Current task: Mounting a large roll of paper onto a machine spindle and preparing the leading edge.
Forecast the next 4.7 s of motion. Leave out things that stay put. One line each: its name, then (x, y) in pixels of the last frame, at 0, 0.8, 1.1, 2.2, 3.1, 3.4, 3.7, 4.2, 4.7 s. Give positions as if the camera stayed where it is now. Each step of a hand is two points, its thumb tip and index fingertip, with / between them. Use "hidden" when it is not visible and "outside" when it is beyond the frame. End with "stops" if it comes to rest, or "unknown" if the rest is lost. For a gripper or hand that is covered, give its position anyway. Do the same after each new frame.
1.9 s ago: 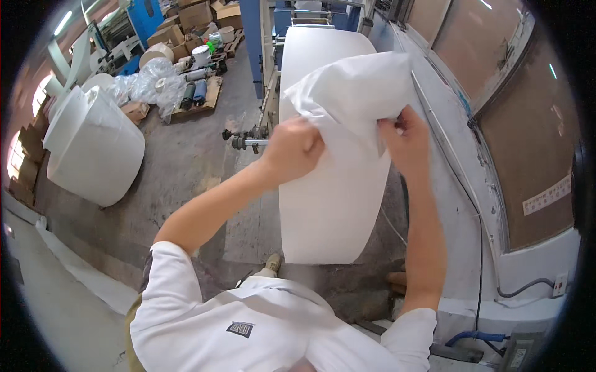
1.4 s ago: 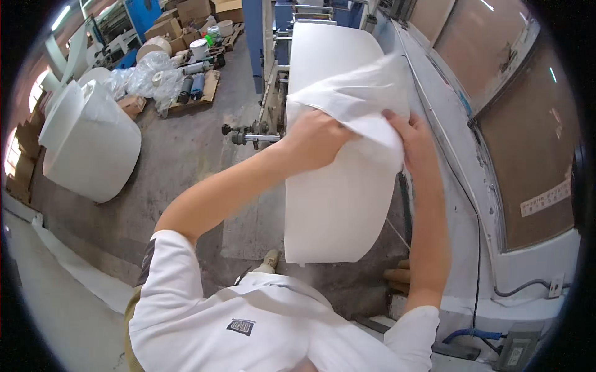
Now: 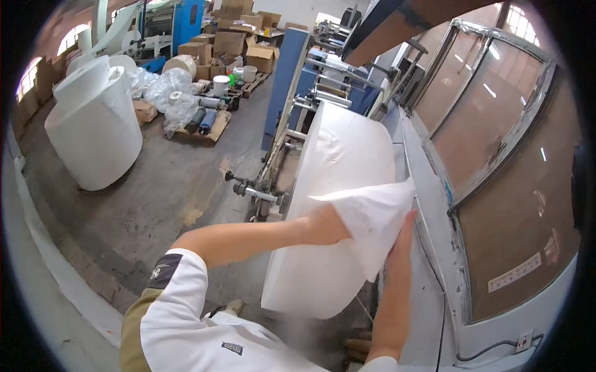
large white paper roll: (328, 203) (332, 197) (337, 191) (343, 194) (340, 190) (341, 190) (340, 187) (350, 180) (348, 182)
crumpled white paper sheet: (372, 216) (389, 192) (380, 194) (403, 192) (362, 224) (346, 235) (347, 224) (337, 226) (332, 242)
left hand: (358, 229)/(369, 219) (343, 166)/(349, 158) (296, 106)/(288, 108) (372, 205)/(384, 176) (336, 206)/(360, 186) (329, 196)/(355, 189) (328, 185)/(355, 175) (341, 127)/(325, 123) (329, 118)/(318, 120)
right hand: (404, 210)/(389, 205) (400, 186)/(405, 191) (395, 190)/(402, 192) (390, 216)/(404, 199) (373, 239)/(379, 219) (361, 252)/(360, 235) (345, 256)/(344, 243) (334, 261)/(336, 251) (328, 274)/(327, 266)

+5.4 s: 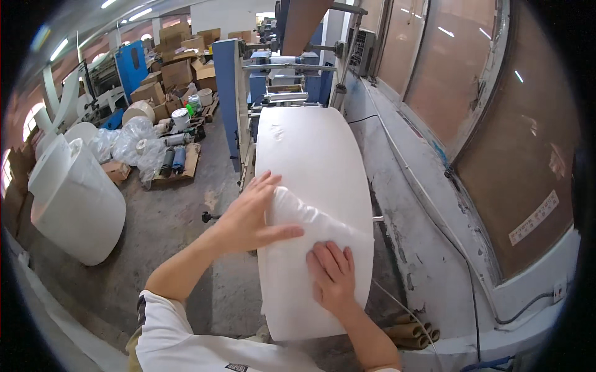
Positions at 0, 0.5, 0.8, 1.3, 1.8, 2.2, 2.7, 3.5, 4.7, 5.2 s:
large white paper roll: (314, 214) (317, 226) (319, 228) (314, 226) (315, 230) (319, 237) (316, 238) (318, 246) (310, 213) (312, 209)
crumpled white paper sheet: (312, 228) (324, 168) (337, 191) (348, 229) (327, 214) (345, 202) (346, 226) (344, 179) (315, 106) (315, 96)
left hand: (297, 233)/(278, 189) (310, 168)/(305, 132) (332, 262)/(333, 238) (314, 249)/(330, 235) (305, 222)/(315, 216) (304, 268)/(304, 264) (307, 256)/(328, 247) (302, 231)/(315, 224) (304, 99)/(294, 79) (302, 86)/(299, 69)
right hand: (314, 273)/(310, 255) (339, 214)/(332, 194) (364, 209)/(361, 196) (387, 223)/(361, 225) (349, 266)/(337, 263) (357, 230)/(357, 219) (378, 225)/(360, 219) (361, 210)/(362, 196) (347, 142)/(367, 139) (335, 128)/(362, 125)

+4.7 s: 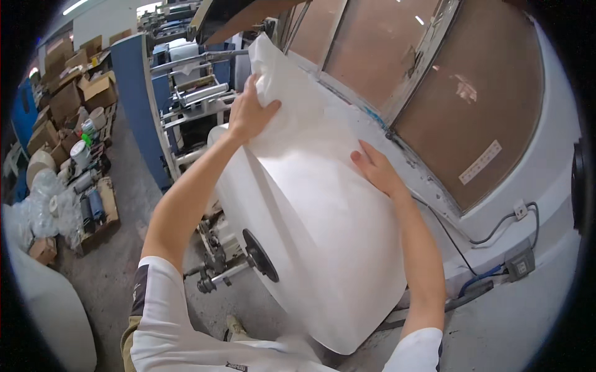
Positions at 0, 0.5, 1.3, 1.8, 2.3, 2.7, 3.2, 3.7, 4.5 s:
large white paper roll: (312, 232) (296, 230) (294, 236) (298, 233) (302, 228) (299, 216) stops
crumpled white paper sheet: (296, 112) (301, 100) (304, 84) (334, 87) (361, 81) (428, 162) (384, 242) (335, 280) (337, 257)
left hand: (278, 103)/(253, 76) (269, 84)/(263, 61) (265, 103)/(277, 62) (295, 111)/(296, 91) (324, 88)/(322, 75) (375, 108)/(392, 123) (378, 151)/(390, 175) (358, 229)/(367, 226) (374, 243)/(392, 227)
right hand: (353, 155)/(359, 141) (349, 146)/(363, 130) (325, 102)/(333, 92) (327, 146)/(377, 112) (350, 172)/(381, 158) (360, 182)/(367, 183) (364, 175)/(366, 181) (396, 181)/(393, 194) (394, 204)/(399, 208)

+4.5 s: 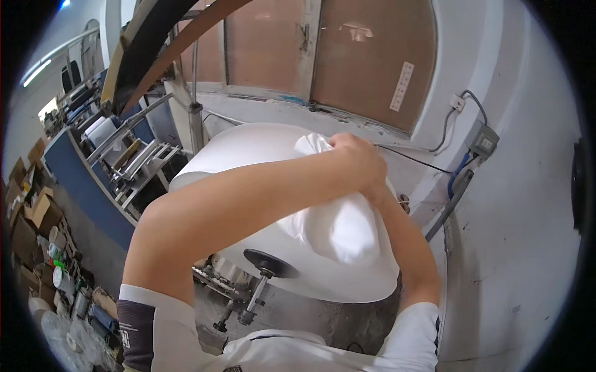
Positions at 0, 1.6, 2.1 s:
crumpled white paper sheet: (335, 219) outside outside
left hand: (356, 188)/(361, 171) outside outside
right hand: (351, 156)/(357, 158) (376, 151)/(384, 155) (350, 156)/(370, 155)

